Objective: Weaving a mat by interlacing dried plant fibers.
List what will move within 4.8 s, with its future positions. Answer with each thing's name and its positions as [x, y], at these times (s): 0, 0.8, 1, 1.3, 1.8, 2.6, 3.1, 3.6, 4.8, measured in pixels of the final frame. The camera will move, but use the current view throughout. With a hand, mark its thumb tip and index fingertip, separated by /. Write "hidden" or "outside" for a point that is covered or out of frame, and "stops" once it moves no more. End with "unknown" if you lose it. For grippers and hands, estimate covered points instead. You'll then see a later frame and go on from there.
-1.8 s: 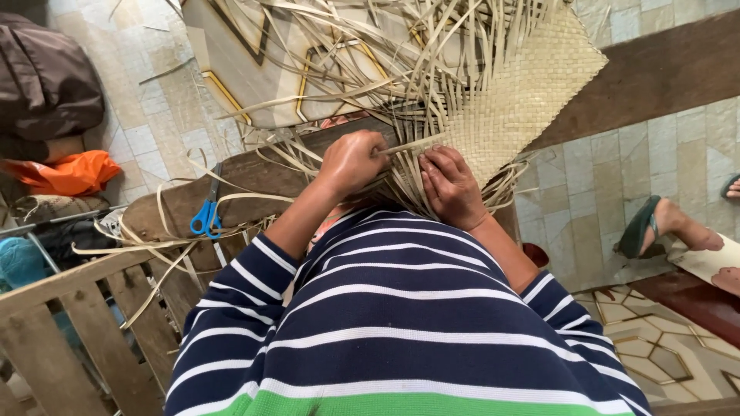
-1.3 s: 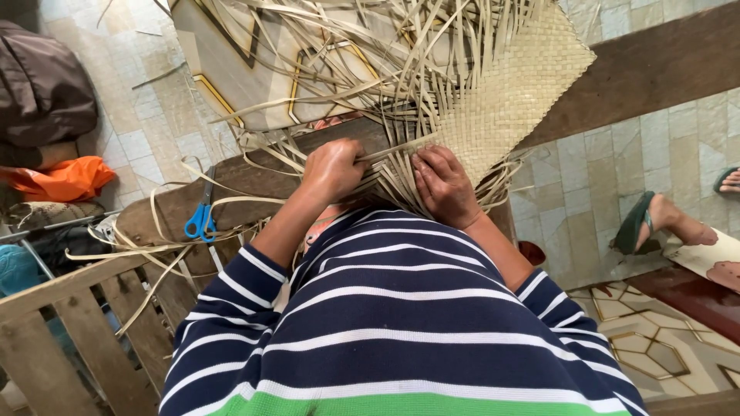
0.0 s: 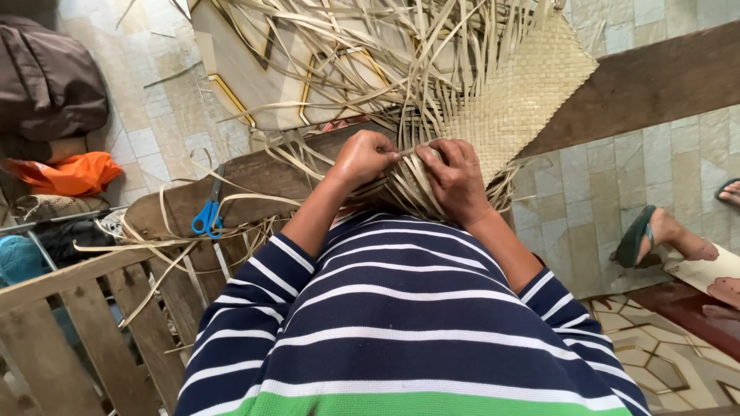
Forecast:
left hand: [398, 160]/[394, 157] [403, 166]/[401, 161] [402, 165]/[402, 162] [404, 165]/[407, 162] [404, 166]/[406, 158] [404, 168]/[406, 163] [408, 158]/[404, 157] [409, 162]/[410, 154] [411, 165]/[406, 161]
right hand: [424, 164]/[416, 147] [402, 141]/[405, 139] [416, 155]/[414, 152] [410, 189]/[413, 187] [414, 178]/[420, 173] [423, 144]/[422, 145] [410, 147]/[414, 138] [428, 180]/[433, 172] [431, 140]/[436, 136]

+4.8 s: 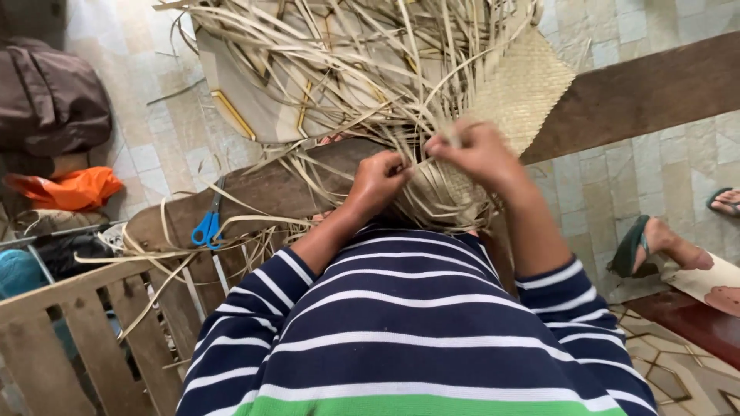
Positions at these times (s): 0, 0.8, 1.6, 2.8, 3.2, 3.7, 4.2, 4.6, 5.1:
left hand: [410, 175]/[405, 171] [415, 172]/[411, 169] [422, 174]/[421, 167] [422, 170]/[422, 163] [421, 167]/[424, 163] [425, 174]/[422, 174] [429, 172]/[424, 168] [430, 165]/[432, 163] [428, 165]/[427, 163]
right hand: [428, 151]/[433, 146] [433, 188]/[432, 188] [429, 160]/[428, 158] [426, 185]/[432, 178] [428, 186]/[438, 186] [436, 125]/[441, 115] [419, 142]/[432, 143] [435, 182]/[439, 180] [440, 175]/[457, 183]

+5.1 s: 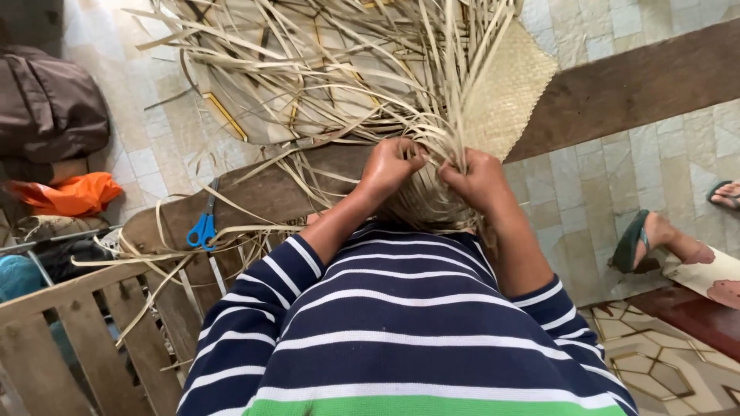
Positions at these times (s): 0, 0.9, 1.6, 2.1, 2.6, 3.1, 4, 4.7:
woven mat with loose fiber strips: [479, 113] [479, 109] [482, 111] [486, 110] [495, 116] [503, 115] [494, 121] [484, 117]
left hand: [424, 163]/[424, 160] [429, 162]/[425, 155] [433, 146]/[425, 148] [432, 109]/[425, 107] outside [464, 155]/[469, 150] [458, 204]/[461, 164] [403, 170]/[396, 161]
right hand: [436, 172]/[453, 180] [438, 158]/[449, 144] [457, 162]/[494, 135] [439, 191]/[448, 168] [545, 232]/[557, 231] [459, 165]/[471, 166] [712, 248]/[724, 261] [453, 147]/[449, 137]

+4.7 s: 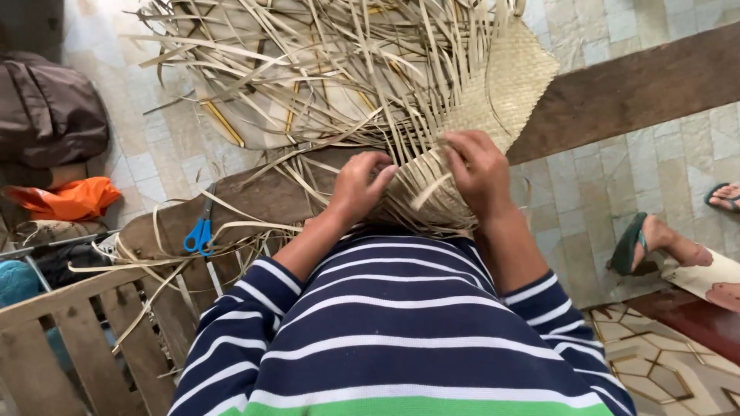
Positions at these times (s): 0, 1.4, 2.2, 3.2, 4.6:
left hand: [395, 171]/[388, 163] [399, 176]/[390, 175] [355, 195]/[347, 198] [391, 178]/[388, 176] [415, 181]/[409, 171]
right hand: [443, 148]/[440, 138] [434, 134]/[441, 134] [406, 180]/[407, 163] [394, 165]/[382, 161] [415, 140]/[423, 140]

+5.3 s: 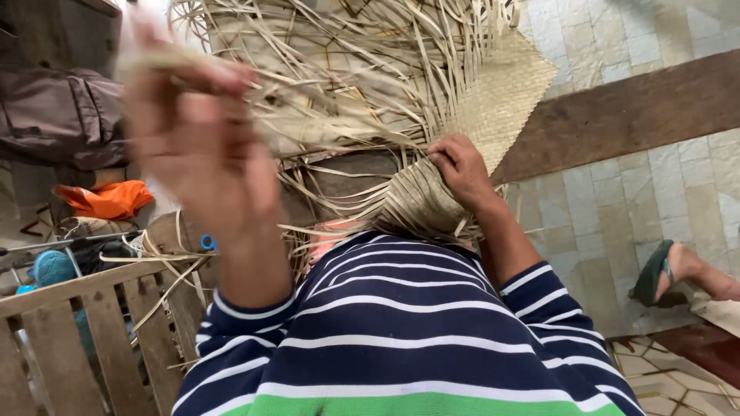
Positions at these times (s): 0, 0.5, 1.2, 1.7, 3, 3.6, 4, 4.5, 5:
left hand: [204, 95]/[179, 56] [424, 165]/[424, 160] [237, 122]/[242, 129] [421, 148]/[427, 146] [425, 155]/[419, 153] [237, 149]/[242, 155] [377, 164]/[375, 160] [419, 162]/[406, 160] outside
right hand: [432, 156]/[430, 155] [428, 162]/[425, 158] [426, 166]/[425, 164] [438, 160]/[437, 160] [434, 163]/[435, 160] [430, 164]/[428, 163] [426, 155]/[435, 129] [420, 162]/[424, 157] [428, 161]/[432, 156]

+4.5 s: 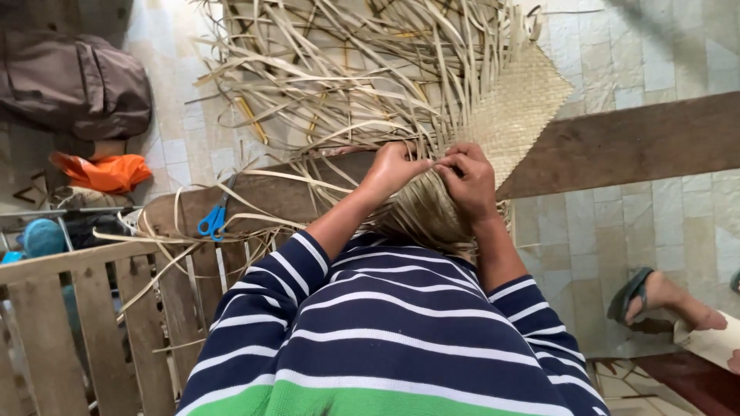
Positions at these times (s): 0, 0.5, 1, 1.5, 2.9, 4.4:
left hand: [434, 168]/[420, 165] [549, 14]/outside [404, 155]/[397, 144] [391, 183]/[385, 181] [409, 123]/[399, 118] [413, 170]/[403, 165]
right hand: [435, 168]/[439, 163] [443, 168]/[447, 164] [458, 154]/[459, 151] [445, 154]/[458, 149] [452, 152]/[466, 151] [452, 153]/[462, 152]

